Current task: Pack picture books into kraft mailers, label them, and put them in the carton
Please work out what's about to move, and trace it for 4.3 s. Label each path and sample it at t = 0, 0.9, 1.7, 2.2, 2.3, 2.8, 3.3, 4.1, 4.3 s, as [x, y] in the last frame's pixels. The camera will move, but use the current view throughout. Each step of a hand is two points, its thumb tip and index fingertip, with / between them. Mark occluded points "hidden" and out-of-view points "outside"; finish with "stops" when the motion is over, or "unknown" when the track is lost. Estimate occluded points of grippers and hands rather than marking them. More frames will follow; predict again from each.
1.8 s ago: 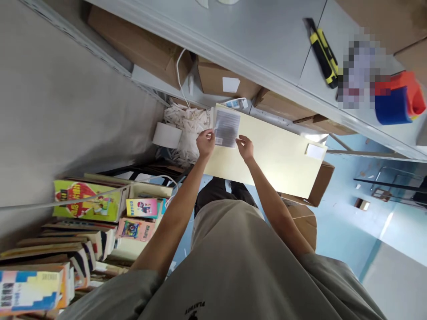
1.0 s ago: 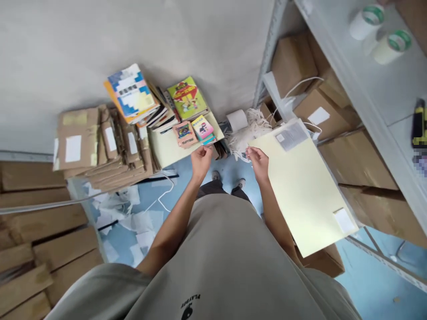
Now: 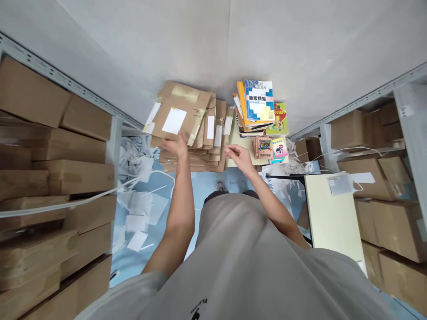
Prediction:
kraft mailer box with white labels: [179, 114] [271, 115] [361, 220] [360, 229] [360, 229] [370, 235] [368, 234] [363, 232] [364, 233]
left hand: [182, 133]/[169, 133] [236, 130]/[232, 128] [351, 198]/[343, 191] [355, 207]/[350, 207] [355, 205]/[349, 206] [353, 218]/[360, 215] [350, 224]/[348, 216] [350, 214]/[350, 213] [352, 214]/[352, 213]
right hand: [226, 149]/[224, 149] [319, 150]/[331, 139] [368, 248]/[360, 245] [361, 248]/[353, 241] [362, 249]/[352, 241] [382, 251]/[366, 241] [382, 255]/[371, 244] [371, 247]/[358, 240] [371, 248]/[358, 240]

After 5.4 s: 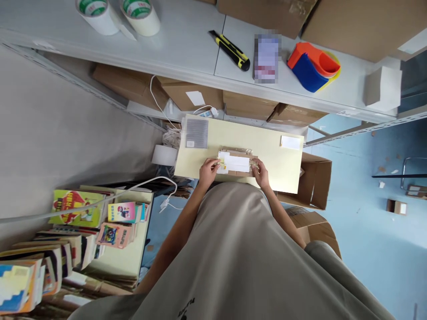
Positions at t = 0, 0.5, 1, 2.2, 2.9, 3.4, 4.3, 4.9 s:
orange and blue tape dispenser: [314, 67] [314, 67] [312, 68] [242, 154] [242, 171] [252, 161] [249, 158] [257, 161]
left hand: [219, 163]/[221, 161] [218, 159]/[221, 156] [258, 102]/[263, 99] [236, 164]/[234, 161] [228, 160]/[228, 164] [217, 152]/[216, 157] [221, 157]/[219, 156] [229, 155]/[229, 157]
right hand: [253, 165]/[252, 161] [253, 161]/[253, 156] [297, 92]/[304, 76] [236, 162]/[239, 160] [237, 179]/[245, 175] [242, 168]/[260, 170] [237, 163]/[254, 166] [248, 166]/[263, 169]

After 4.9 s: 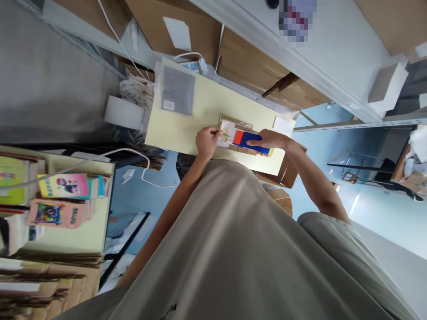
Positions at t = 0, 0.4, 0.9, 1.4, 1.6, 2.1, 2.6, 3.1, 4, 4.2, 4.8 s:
kraft mailer box with white labels: [235, 135] [240, 137] [241, 138] [251, 142] [251, 142] [251, 142] [241, 139] [242, 139] [230, 126] [231, 124] [229, 129]
orange and blue tape dispenser: [252, 142] [297, 154] [269, 150] [291, 136] [335, 88] [337, 41] [343, 43] stops
left hand: [219, 130]/[218, 132] [219, 131]/[217, 133] [219, 131]/[216, 133] [240, 123]/[239, 115] [301, 103]/[314, 88] [280, 107]/[289, 82] [224, 140]/[219, 141] [220, 134]/[217, 141] [204, 124]/[205, 116] [209, 113]/[207, 108] [218, 136]/[203, 112]
right hand: [244, 146]/[259, 152] [286, 156]/[294, 158] [263, 153]/[271, 150] [283, 136]/[288, 137] [321, 95]/[330, 92] [327, 49]/[346, 34] [250, 146]/[256, 142] [259, 144]/[252, 144] [249, 135]/[247, 132] [252, 130]/[250, 125] [243, 134]/[249, 134]

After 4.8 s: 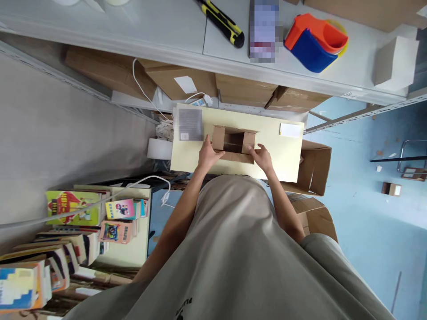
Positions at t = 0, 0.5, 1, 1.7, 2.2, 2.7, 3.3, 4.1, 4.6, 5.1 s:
gray book in clear plastic sleeve: [190, 124] [190, 124] [190, 124] [190, 124] [191, 124] [198, 128] [193, 124] [244, 133] [236, 143] [235, 140]
left hand: [226, 152]/[210, 134] [217, 146]/[211, 140] [211, 146]/[209, 143] [207, 140]/[206, 137] [187, 135]/[186, 131] [191, 137]/[190, 131] [173, 125]/[178, 129] [236, 123]/[240, 127] [229, 140]/[234, 141] [222, 147]/[227, 141]
right hand: [246, 145]/[255, 144] [239, 148]/[259, 137] [243, 148]/[261, 136] [267, 147]/[271, 144] [188, 142]/[192, 133] unknown

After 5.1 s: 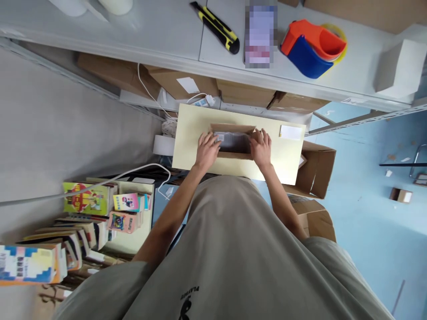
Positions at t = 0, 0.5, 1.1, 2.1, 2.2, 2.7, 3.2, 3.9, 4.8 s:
orange and blue tape dispenser: [314, 48] [314, 48] [314, 48] [314, 48] [314, 48] [308, 50] [255, 129] [217, 155] [231, 151]
left hand: [220, 148]/[225, 143] [223, 152]/[221, 139] [218, 148]/[217, 140] [212, 143]/[217, 138] [214, 141]/[217, 136] [294, 74]/[304, 64] [242, 146]/[237, 143] [199, 137]/[208, 145] [207, 134]/[207, 140]
right hand: [252, 143]/[246, 139] [251, 140]/[254, 129] [251, 137]/[250, 137] [245, 150]/[248, 147] [253, 146]/[252, 142] [301, 55]/[315, 41] [245, 137]/[249, 133] [210, 165]/[221, 159] [224, 156]/[243, 161]

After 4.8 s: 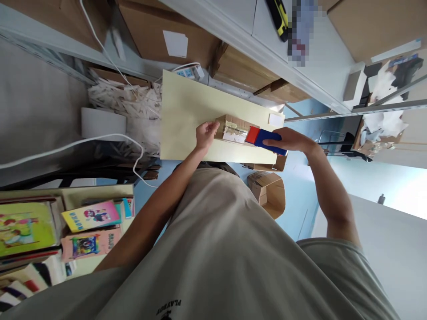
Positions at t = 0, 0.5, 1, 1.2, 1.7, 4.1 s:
kraft mailer box with white labels: [235, 130] [235, 130] [236, 130] [238, 132] [240, 132] [236, 142]
orange and blue tape dispenser: [266, 140] [260, 131] [258, 132] [258, 135] [270, 139] hidden
left hand: [221, 119]/[216, 126] [217, 120]/[215, 125] [218, 123]/[215, 124] [223, 123]/[216, 123] [227, 125]/[221, 126] [241, 168]/[235, 160]
right hand: [261, 144]/[271, 148] [251, 135]/[263, 136] [247, 136]/[260, 140] [248, 138]/[260, 140] [264, 143]/[271, 143] unknown

